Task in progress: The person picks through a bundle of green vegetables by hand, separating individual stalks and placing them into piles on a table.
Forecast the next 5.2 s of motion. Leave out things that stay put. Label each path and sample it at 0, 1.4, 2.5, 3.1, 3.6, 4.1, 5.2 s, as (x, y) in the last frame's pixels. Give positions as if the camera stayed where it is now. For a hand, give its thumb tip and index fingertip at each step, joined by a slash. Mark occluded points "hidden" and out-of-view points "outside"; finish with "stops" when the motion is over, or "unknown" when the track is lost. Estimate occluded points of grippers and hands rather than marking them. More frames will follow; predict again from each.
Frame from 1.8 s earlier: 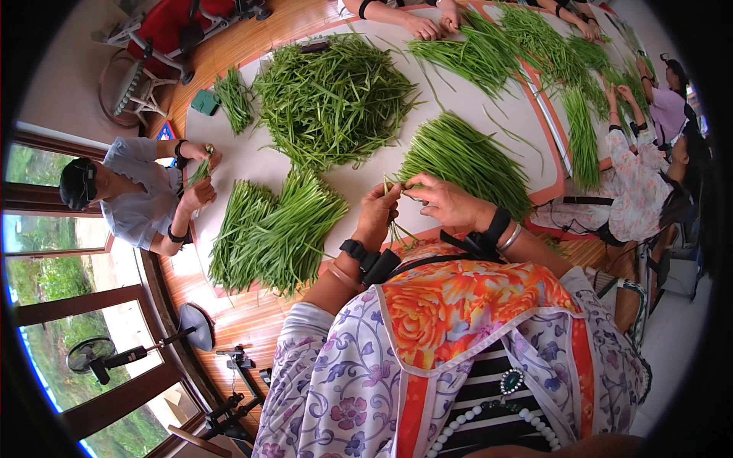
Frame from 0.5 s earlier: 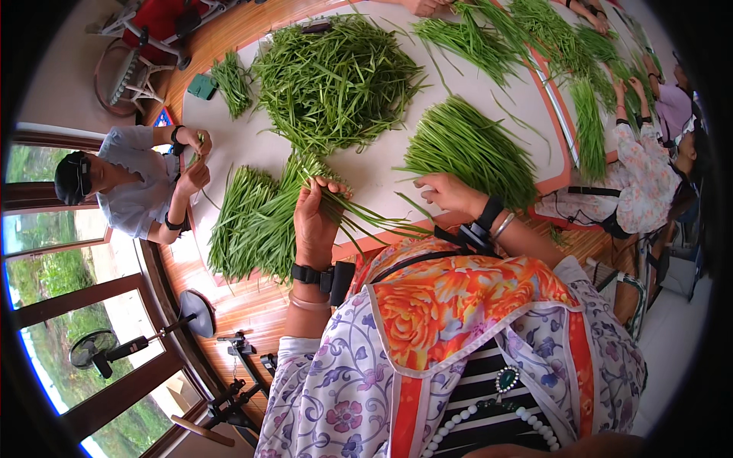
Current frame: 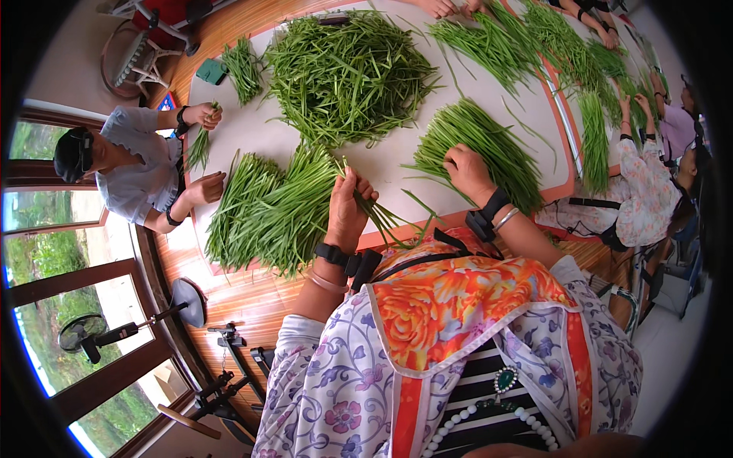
small bunch of green chive stalks: (364, 200) (372, 196) (391, 203) (386, 200) (375, 198) (385, 213) (403, 212)
left hand: (350, 163)/(356, 174) (366, 162)/(374, 165) (401, 167)/(406, 162) (389, 159)/(397, 163) (372, 162)/(377, 163) (390, 174)/(391, 179) (417, 172)/(419, 173)
right hand: (447, 160)/(451, 158) (435, 196)/(437, 191) (431, 174)/(435, 168) (439, 157)/(443, 156) (456, 160)/(461, 157) (454, 165)/(458, 164) (422, 180)/(430, 182)

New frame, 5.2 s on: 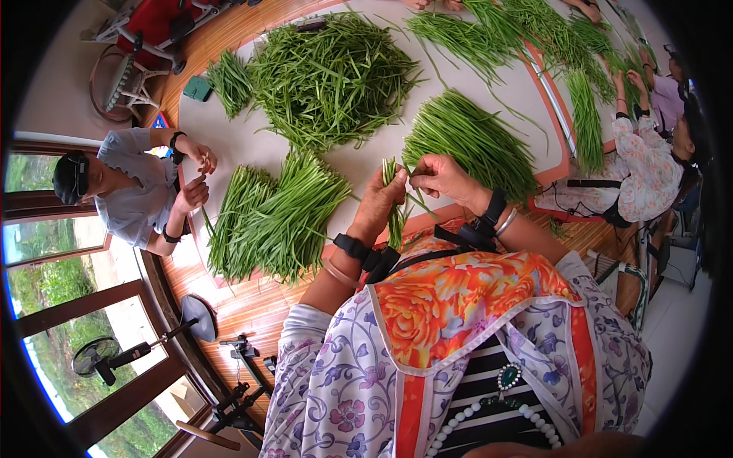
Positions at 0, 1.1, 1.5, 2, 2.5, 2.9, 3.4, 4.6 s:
small bunch of green chive stalks: (395, 210) (386, 209) (403, 196) (386, 205) (388, 202) (408, 193) (361, 209) (376, 215)
left hand: (404, 168)/(407, 169) (389, 170)/(395, 179) (401, 158)/(414, 161) (385, 174)/(391, 172) (391, 162)/(399, 160) (406, 151)/(417, 149) (342, 168)/(351, 171) (374, 172)/(380, 181)
right hand: (411, 176)/(419, 178) (455, 153)/(460, 151) (428, 183)/(432, 178) (453, 129)/(457, 124) (455, 134)/(460, 130) (424, 163)/(428, 164) (432, 190)/(430, 190) (450, 135)/(455, 132)

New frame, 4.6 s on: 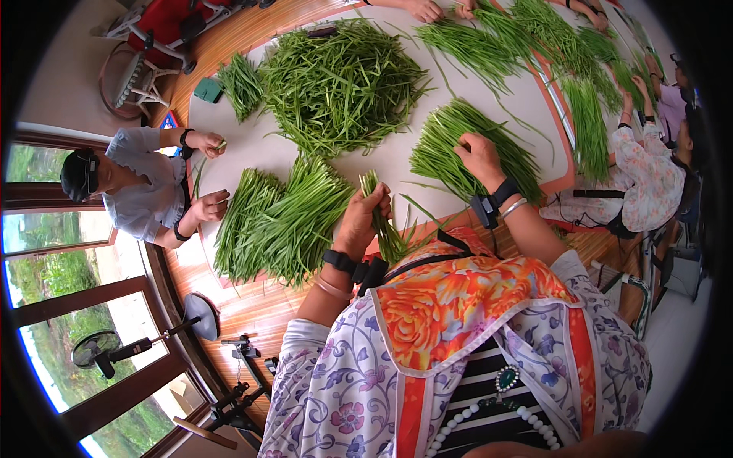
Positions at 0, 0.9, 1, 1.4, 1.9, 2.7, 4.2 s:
small bunch of green chive stalks: (381, 222) (311, 232) (299, 242) (343, 238) (366, 241) (365, 231) (386, 224)
left hand: (381, 180)/(386, 189) (285, 197)/(298, 210) (271, 205)/(286, 218) (336, 192)/(342, 205) (371, 200)/(376, 211) (366, 191)/(373, 199) (380, 181)/(385, 193)
right hand: (456, 145)/(461, 142) (449, 182)/(452, 182) (446, 173)/(450, 173) (424, 204)/(430, 197) (428, 198)/(429, 196) (439, 172)/(445, 168) (433, 186)/(437, 184)

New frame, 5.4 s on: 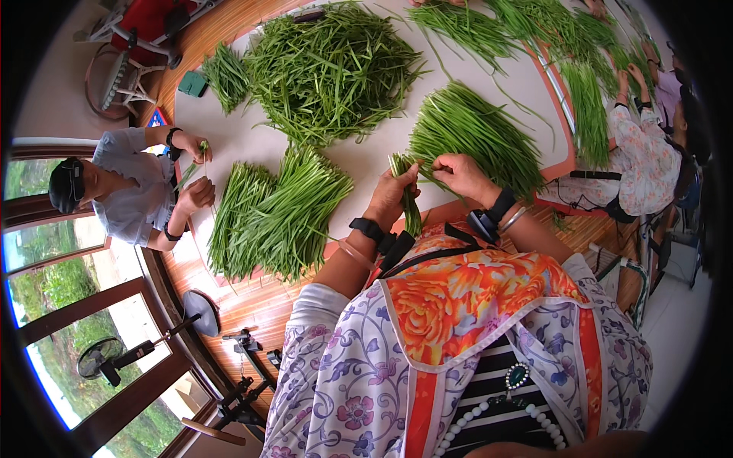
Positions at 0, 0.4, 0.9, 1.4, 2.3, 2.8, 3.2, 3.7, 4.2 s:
small bunch of green chive stalks: (408, 200) (370, 211) (358, 225) (390, 211) (408, 205) (407, 203) (350, 221) (379, 229) (398, 212)
left hand: (415, 161)/(417, 166) (355, 167)/(364, 174) (356, 179)/(358, 195) (399, 170)/(406, 173) (418, 168)/(415, 170) (412, 167)/(416, 165) (329, 179)/(337, 189) (385, 190)/(388, 198) (402, 173)/(406, 174)
right hand: (434, 172)/(436, 168) (451, 173)/(451, 170) (435, 164)/(438, 160) (438, 161)/(441, 158) (429, 169)/(425, 161) (440, 166)/(434, 157) (443, 165)/(439, 156) (434, 173)/(435, 171) (423, 184)/(425, 178)

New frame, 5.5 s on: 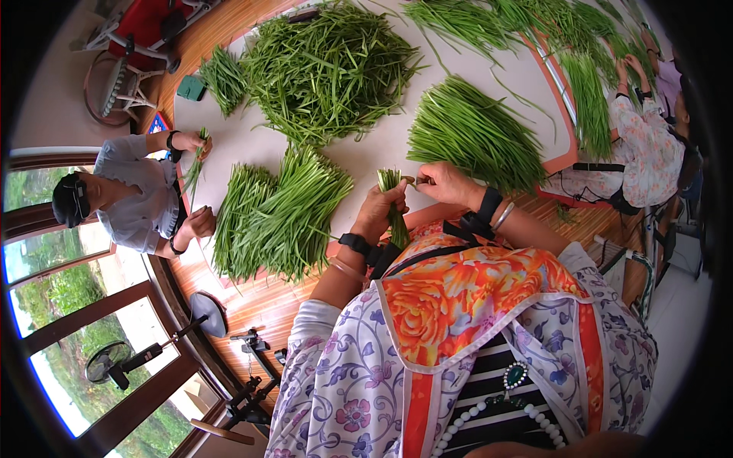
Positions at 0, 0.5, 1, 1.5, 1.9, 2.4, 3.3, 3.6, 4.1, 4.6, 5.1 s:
small bunch of green chive stalks: (395, 214) (384, 217) (396, 205) (368, 203) (356, 229) (379, 228) (344, 230) (375, 223) (381, 221) (395, 204) (369, 207)
left hand: (402, 177)/(409, 179) (385, 181)/(391, 187) (402, 169)/(405, 170) (348, 166)/(355, 168) (351, 182)/(353, 194) (386, 189)/(388, 195) (325, 186)/(334, 193) (379, 186)/(382, 193) (388, 185)/(388, 191) (401, 166)/(404, 168) (357, 170)/(365, 168)
right hand: (421, 182)/(423, 178) (437, 160)/(439, 155) (420, 166)/(420, 159) (427, 171)/(426, 167) (445, 155)/(444, 152) (434, 164)/(436, 163) (438, 161)/(440, 159) (438, 154)/(441, 154) (439, 155)/(442, 151) (433, 158)/(436, 154) (440, 174)/(436, 169)

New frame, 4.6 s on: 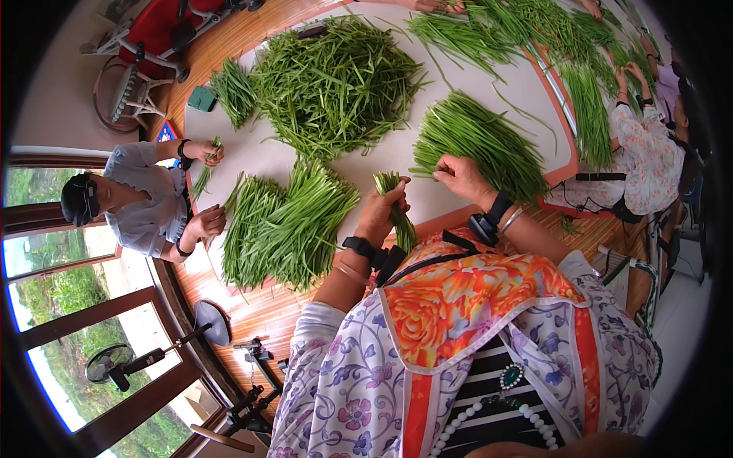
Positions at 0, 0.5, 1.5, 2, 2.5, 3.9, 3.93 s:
small bunch of green chive stalks: (399, 215) (373, 218) (386, 229) (401, 221) (329, 238) (351, 235) (354, 235)
left hand: (404, 179)/(407, 181) (361, 182)/(369, 180) (391, 193)/(391, 202) (406, 187)/(410, 186) (311, 205)/(320, 215) (346, 194)/(351, 201) (351, 194)/(355, 202)
right hand: (435, 171)/(437, 167) (442, 187)/(438, 182) (445, 171)/(447, 170) (426, 199)/(428, 192) (448, 182)/(450, 178) (440, 175)/(442, 173) (439, 176)/(440, 174)

